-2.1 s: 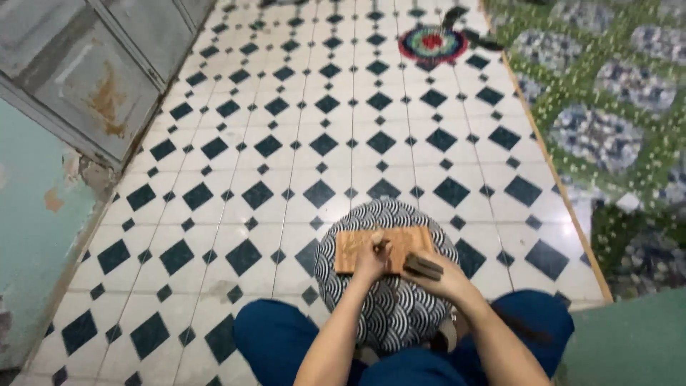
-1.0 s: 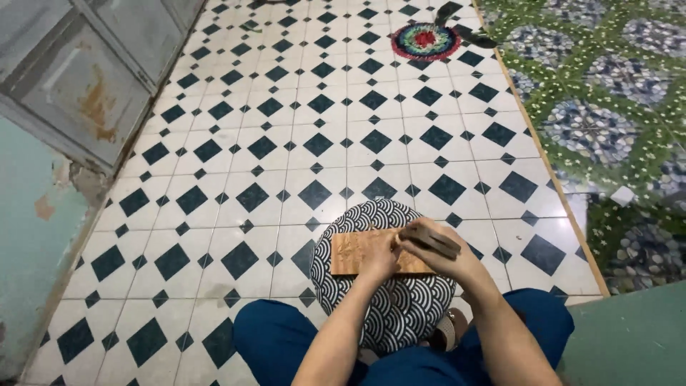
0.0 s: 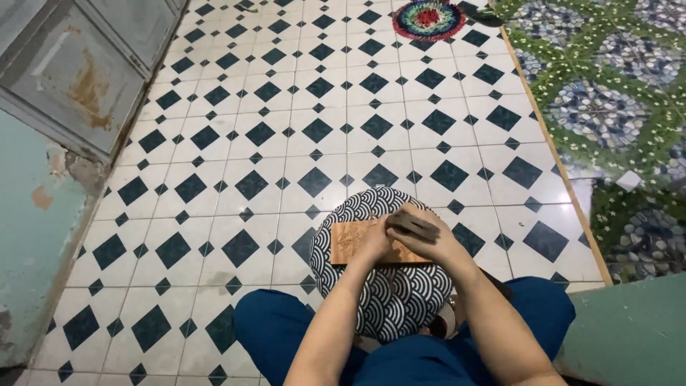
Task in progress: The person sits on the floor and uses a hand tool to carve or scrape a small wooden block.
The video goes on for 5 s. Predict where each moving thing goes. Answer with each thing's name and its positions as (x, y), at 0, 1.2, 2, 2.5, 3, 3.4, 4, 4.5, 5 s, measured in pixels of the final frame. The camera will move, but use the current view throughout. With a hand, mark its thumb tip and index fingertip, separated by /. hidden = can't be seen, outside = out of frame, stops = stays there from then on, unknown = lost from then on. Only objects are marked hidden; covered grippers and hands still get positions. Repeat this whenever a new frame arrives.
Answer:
dark claw hammer: (414, 226) (434, 230) (431, 237) (417, 235) (441, 232) (417, 237) (455, 226) (428, 246) (440, 240)
wooden-handled chisel: hidden (383, 229) (379, 242) (382, 241) (385, 241) (386, 240) (388, 238) (390, 237) (394, 243)
left hand: (394, 230)/(393, 227) (388, 240)/(391, 233) (387, 246)/(395, 239) (395, 244)/(396, 235) (389, 235)/(396, 240) (403, 238)/(402, 231) (399, 241)/(401, 240) (403, 242)/(401, 236) (405, 250)/(406, 245)
right hand: (388, 232)/(393, 223) (402, 232)/(410, 222) (397, 239)/(391, 216) (386, 242)/(391, 222) (402, 231)/(405, 210) (394, 239)/(392, 228) (418, 231)/(419, 209) (404, 249)/(408, 239) (402, 242)/(403, 221)

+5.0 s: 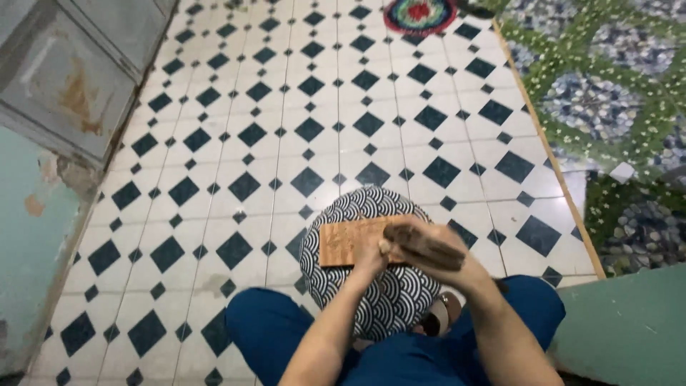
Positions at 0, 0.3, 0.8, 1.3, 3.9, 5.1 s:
dark claw hammer: (424, 246) (424, 271) (453, 248) (426, 248) (399, 236) (417, 249)
left hand: (395, 255)/(396, 250) (383, 257)/(388, 252) (397, 251)/(399, 241) (397, 252)/(396, 245) (448, 278)/(457, 263) (410, 247)/(407, 244)
right hand: (387, 248)/(388, 228) (401, 281)/(403, 264) (417, 254)/(421, 230) (394, 248)/(396, 230) (383, 260)/(377, 240) (393, 257)/(393, 241)

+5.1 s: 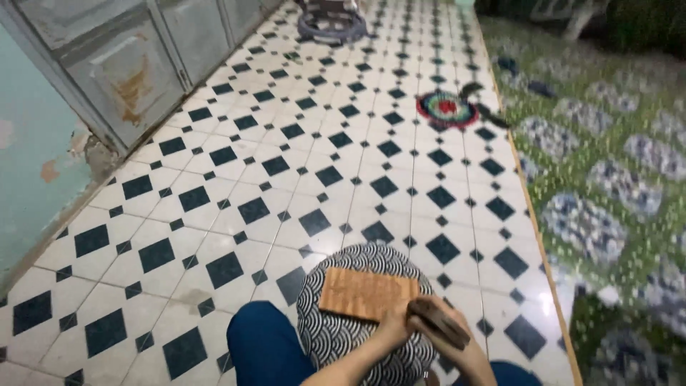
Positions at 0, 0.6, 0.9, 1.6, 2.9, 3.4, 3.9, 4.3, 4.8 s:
dark claw hammer: (438, 322) (440, 337) (436, 331) (438, 326) (420, 307) (424, 303) stops
wooden-handled chisel: hidden (404, 315) (403, 313) (392, 305) (398, 314) (403, 310) stops
left hand: (424, 317)/(419, 313) (415, 324)/(408, 320) (407, 322)/(410, 317) (400, 310)/(405, 308) (406, 321)/(406, 305) (288, 360)/(284, 360) outside/(284, 384) (302, 379)/(302, 374) (294, 366)/(294, 357)
right hand: (413, 323)/(414, 307) (408, 333)/(410, 312) (407, 330)/(408, 316) (409, 323)/(408, 305) (397, 311)/(400, 292) (399, 311)/(403, 282) (400, 303)/(403, 283) (398, 298)/(405, 275) (398, 301)/(404, 282)

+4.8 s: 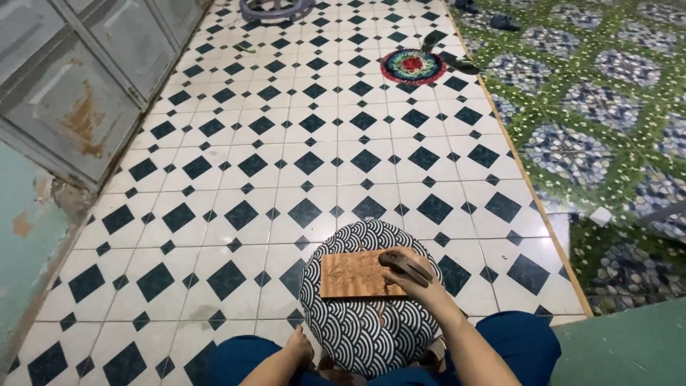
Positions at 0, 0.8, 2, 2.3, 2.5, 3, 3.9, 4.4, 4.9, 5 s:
left hand: (310, 354)/(308, 345) (309, 355)/(304, 346) (312, 356)/(305, 338) (297, 320)/(316, 324) (311, 354)/(303, 335) (313, 356)/(296, 347) (310, 351)/(299, 351) (313, 347)/(313, 336) (316, 350)/(313, 339) (322, 350)/(323, 333)

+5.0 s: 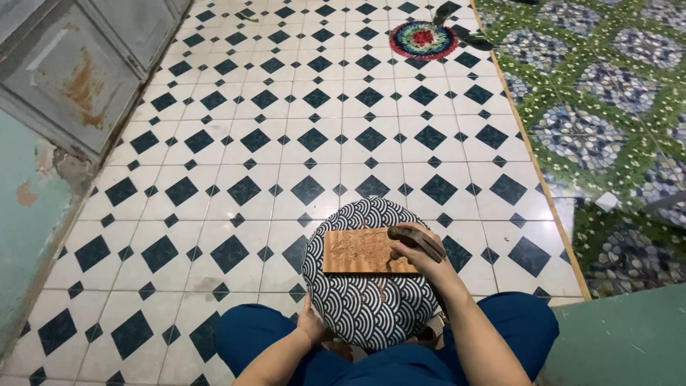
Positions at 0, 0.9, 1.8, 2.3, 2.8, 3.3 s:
dark claw hammer: (417, 241) (409, 243) (415, 254) (406, 250) (405, 254) (412, 249)
wooden-handled chisel: (392, 257) (387, 261) (367, 244) (380, 252) stops
left hand: (322, 327)/(323, 311) (394, 278)/(384, 256) (380, 251)/(373, 250) (384, 254)/(382, 257) (382, 255)/(386, 248) (392, 253)/(385, 250)
right hand: (390, 246)/(394, 229) (378, 248)/(385, 230) (382, 256)/(380, 234) (379, 251)/(374, 231) (377, 260)/(376, 238) (369, 249)/(376, 236)

